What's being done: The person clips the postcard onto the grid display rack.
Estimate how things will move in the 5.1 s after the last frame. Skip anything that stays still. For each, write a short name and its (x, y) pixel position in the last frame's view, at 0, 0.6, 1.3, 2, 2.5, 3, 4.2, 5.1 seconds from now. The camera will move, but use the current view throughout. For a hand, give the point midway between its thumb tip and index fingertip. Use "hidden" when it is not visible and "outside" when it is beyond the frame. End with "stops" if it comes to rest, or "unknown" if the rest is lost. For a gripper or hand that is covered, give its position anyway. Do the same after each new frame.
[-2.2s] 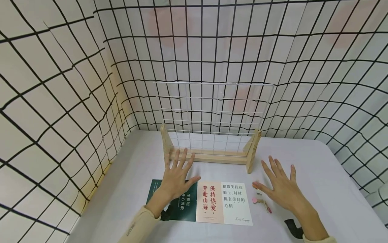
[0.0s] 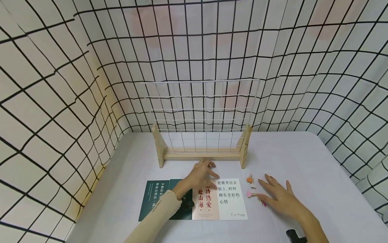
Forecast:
white postcard with dark text: (232, 198) (232, 198) (232, 198) (232, 198) (232, 198) (232, 197) (232, 196) (212, 172)
wooden clip with magenta heart: (263, 202) (263, 202) (263, 202) (263, 198) (265, 194) (267, 189) (270, 190) (268, 187)
left hand: (220, 182) (222, 183) (222, 185) (222, 185) (222, 184) (222, 180) (220, 178) (198, 155)
right hand: (259, 187) (262, 195) (264, 201) (266, 200) (269, 193) (271, 190) stops

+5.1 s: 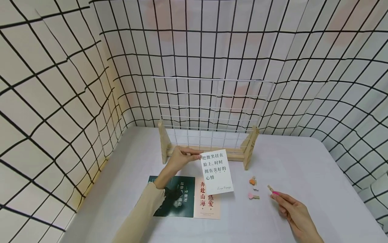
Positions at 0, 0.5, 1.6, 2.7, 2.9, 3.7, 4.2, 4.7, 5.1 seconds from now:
white postcard with dark text: (217, 171) (193, 141) (179, 110) stops
wooden clip with magenta heart: (272, 190) (266, 189) (235, 178) (200, 96) (197, 93) (193, 91) stops
left hand: (204, 154) (181, 124) (169, 93) stops
right hand: (277, 193) (269, 191) (240, 179) (205, 98) (202, 94) (198, 92) stops

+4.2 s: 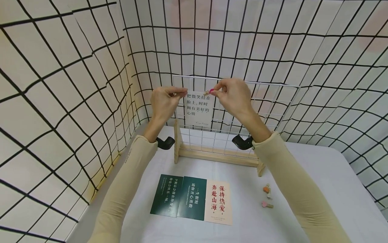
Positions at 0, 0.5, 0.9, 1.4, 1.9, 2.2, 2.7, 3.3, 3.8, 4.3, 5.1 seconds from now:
left hand: (189, 90) (189, 91) (189, 91) (186, 93) (193, 126) (198, 146) (209, 173) (212, 181) stops
right hand: (216, 92) (215, 92) (216, 92) (217, 93) (237, 125) (251, 153) (269, 185) (274, 189) (269, 187) (267, 186) (266, 187)

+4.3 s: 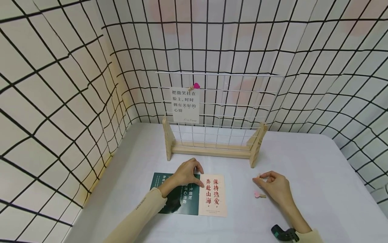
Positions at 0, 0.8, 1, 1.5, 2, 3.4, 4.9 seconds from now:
pink postcard with red text: (212, 195) (212, 196) (212, 196) (212, 194) (212, 194) (218, 179) (231, 135)
wooden clip with orange heart: (258, 176) (254, 178) (254, 178) (255, 175) (254, 175) stops
left hand: (206, 180) (207, 178) (206, 175) (205, 171) (205, 171) (208, 157) (220, 116)

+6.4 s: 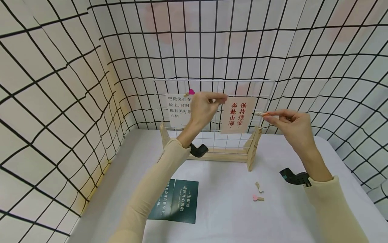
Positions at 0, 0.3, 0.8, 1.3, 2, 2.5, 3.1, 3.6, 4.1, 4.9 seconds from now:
wooden clip with orange heart: (262, 115) (262, 104) (262, 95) (260, 94) stops
left hand: (229, 97) (228, 96) (231, 95) (231, 95) (231, 95) (231, 95) (231, 95) (230, 100) (221, 123) (195, 167)
right hand: (268, 117) (268, 107) (269, 98) (268, 95) (264, 96) (263, 96) (263, 95) (268, 100) (268, 129) (265, 178)

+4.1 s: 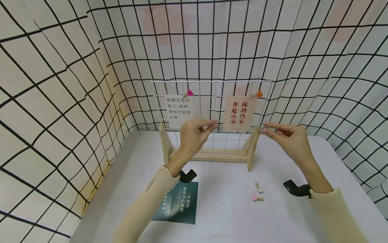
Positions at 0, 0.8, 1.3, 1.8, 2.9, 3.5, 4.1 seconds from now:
left hand: (219, 123) (194, 167) (181, 180) stops
right hand: (267, 129) (264, 178) (263, 185) (262, 187) (260, 185) stops

